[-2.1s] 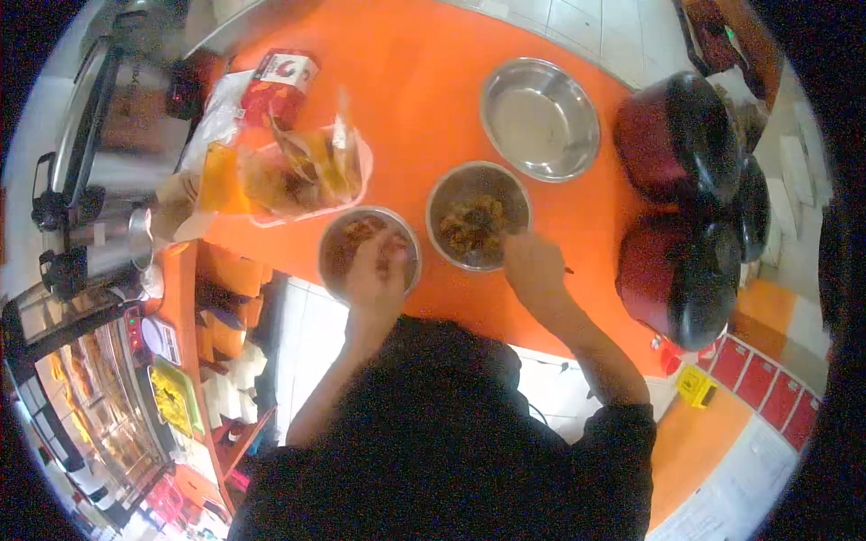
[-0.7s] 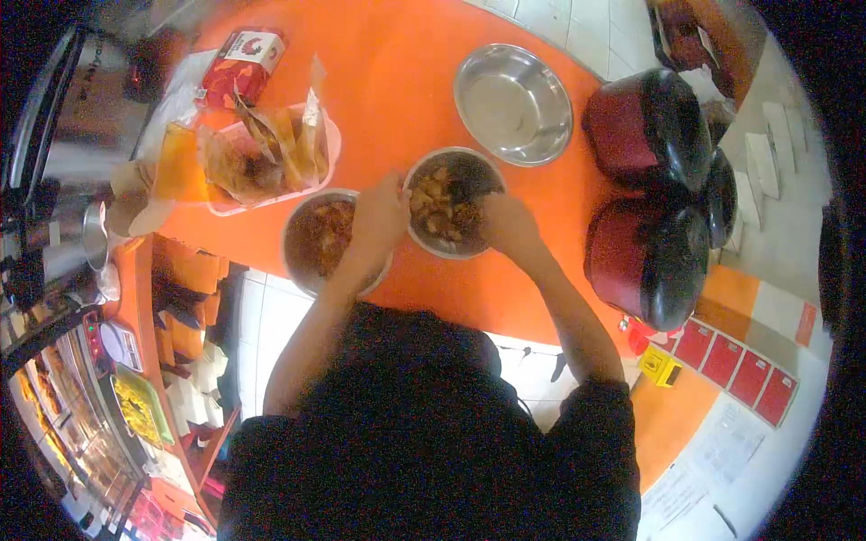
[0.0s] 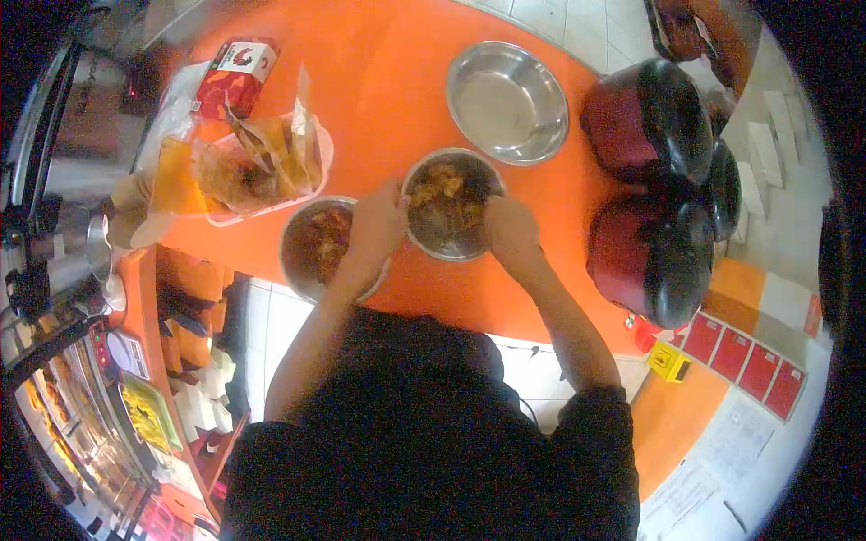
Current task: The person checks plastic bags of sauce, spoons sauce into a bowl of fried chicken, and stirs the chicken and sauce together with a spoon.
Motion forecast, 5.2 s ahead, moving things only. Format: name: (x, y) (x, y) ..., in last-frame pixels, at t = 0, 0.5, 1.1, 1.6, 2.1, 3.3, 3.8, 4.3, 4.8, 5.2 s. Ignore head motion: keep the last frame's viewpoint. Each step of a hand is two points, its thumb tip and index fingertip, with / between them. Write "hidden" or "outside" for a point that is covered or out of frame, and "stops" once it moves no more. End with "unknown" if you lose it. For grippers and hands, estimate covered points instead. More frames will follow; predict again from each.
steel bowl of brown sauced chicken: (453, 204) (463, 203) (465, 203) (466, 201) (467, 201) stops
black spoon with loop handle: (498, 225) (508, 231) (493, 244) (502, 233) (506, 221) (504, 211) (513, 230) (511, 229) (520, 222) (512, 212)
left hand: (407, 198)/(399, 191) (415, 202)/(411, 192) (416, 208)/(416, 199) (420, 204)/(418, 198) (419, 206)/(422, 200) (416, 210)/(417, 201) (420, 210)/(421, 199) (428, 220)/(427, 198) (433, 220)/(435, 206) (429, 215)/(429, 198)
right hand: (494, 215)/(498, 223) (493, 219)/(498, 226) (487, 235)/(489, 242) (493, 238)/(496, 242) (503, 217)/(506, 221) (494, 211)/(498, 217) (501, 225)/(505, 234) (504, 227)/(506, 233) (509, 210)/(514, 220) (504, 214)/(508, 219)

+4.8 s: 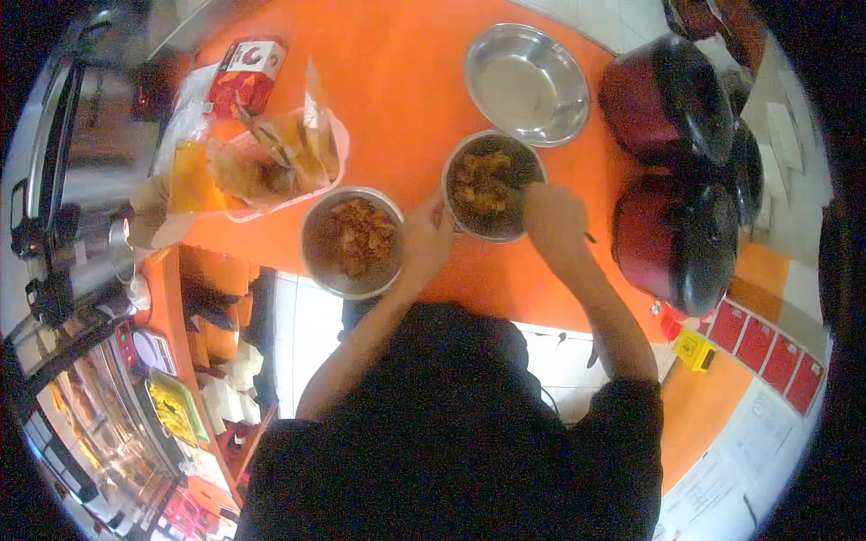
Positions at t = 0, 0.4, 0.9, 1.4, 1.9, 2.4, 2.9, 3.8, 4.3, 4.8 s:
black spoon with loop handle: (543, 207) (534, 197) (563, 199) (510, 238) (540, 196) (538, 207) (536, 214) (532, 221) (555, 202) (523, 222)
right hand: (531, 195)/(537, 205) (526, 199)/(530, 204) (546, 187)/(549, 195) (500, 234)/(499, 228) (525, 189)/(529, 191) (525, 194)/(527, 195) (521, 210)/(522, 207) (519, 222)/(520, 217) (540, 188)/(541, 194) (511, 215)/(513, 214)

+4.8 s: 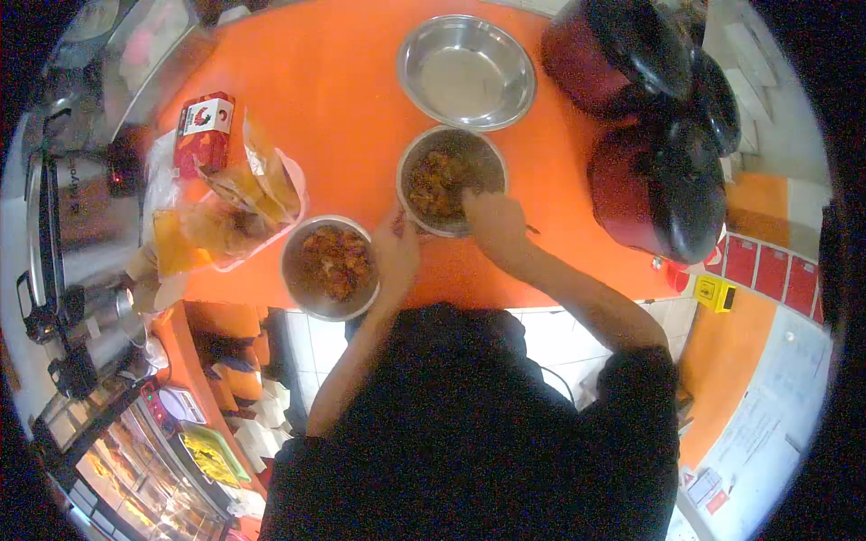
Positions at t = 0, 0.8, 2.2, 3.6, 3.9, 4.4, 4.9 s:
black spoon with loop handle: (487, 211) (484, 219) (490, 191) (498, 174) (496, 214) (509, 170) (500, 236)
right hand: (472, 207)/(476, 205) (467, 212)/(473, 219) (472, 198)/(471, 195) (480, 169)/(484, 167) (484, 217)/(484, 213) (493, 165)/(498, 168) (482, 236)/(484, 230)

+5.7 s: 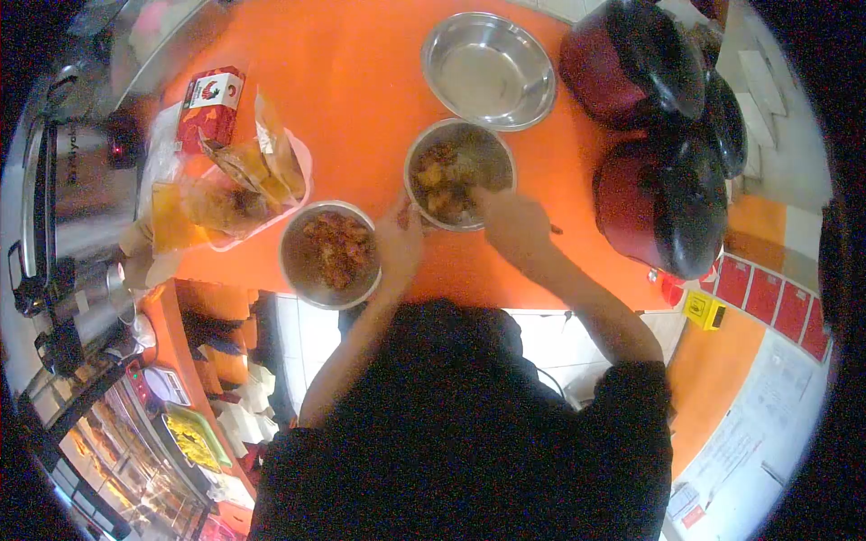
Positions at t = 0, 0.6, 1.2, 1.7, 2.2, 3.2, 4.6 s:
black spoon with loop handle: (502, 210) (486, 165) (519, 173) (498, 213) (496, 161) (502, 190) (532, 186)
left hand: (418, 204)/(417, 190) (415, 201)/(414, 182) (416, 204)/(416, 185) (419, 200)/(421, 190) (417, 200)/(417, 184) (431, 207)/(432, 192) (374, 324)/(371, 310)
right hand: (485, 205)/(486, 206) (472, 164)/(477, 168) (499, 164)/(503, 171) (487, 214)/(489, 218) (479, 151)/(484, 152) (483, 184)/(479, 184) (515, 175)/(519, 180)

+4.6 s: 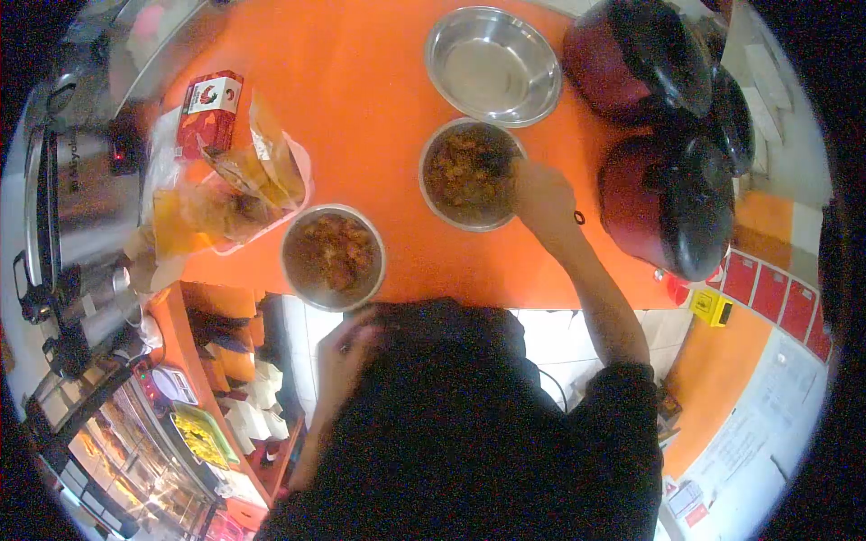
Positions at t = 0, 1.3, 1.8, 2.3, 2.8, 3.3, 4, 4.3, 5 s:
black spoon with loop handle: (533, 187) (517, 200) (532, 158) (514, 202) (530, 191) (518, 202) (515, 224) (532, 202) (517, 195)
left hand: (373, 327)/(371, 313) (431, 199)/(432, 193) (432, 202)/(435, 194) (433, 198)/(436, 189) (438, 204)/(434, 189) (440, 208)/(437, 196) (439, 208)/(436, 197) (440, 206)/(435, 197) (431, 203)/(428, 197)
right hand: (516, 176)/(519, 180) (502, 194)/(501, 195) (515, 150)/(519, 158) (498, 204)/(503, 207) (509, 188)/(516, 189) (507, 194)/(510, 199) (506, 225)/(509, 224) (513, 189)/(517, 195) (506, 194)/(503, 194)

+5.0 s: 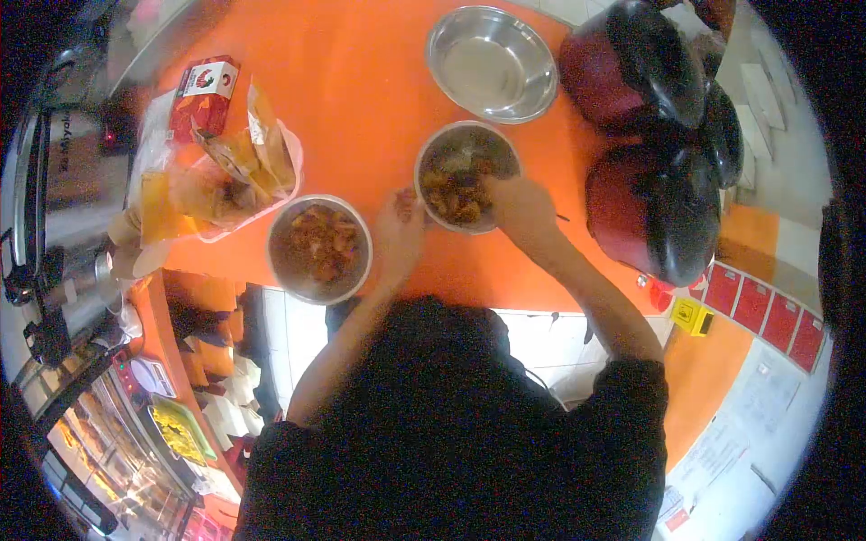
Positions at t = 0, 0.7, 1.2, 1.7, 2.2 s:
left hand: (422, 198)/(419, 192) (442, 216)/(436, 208) stops
right hand: (496, 193)/(493, 193) (498, 189)/(504, 194) (482, 202)/(485, 206) (484, 175)/(490, 182) (481, 191)/(482, 197)

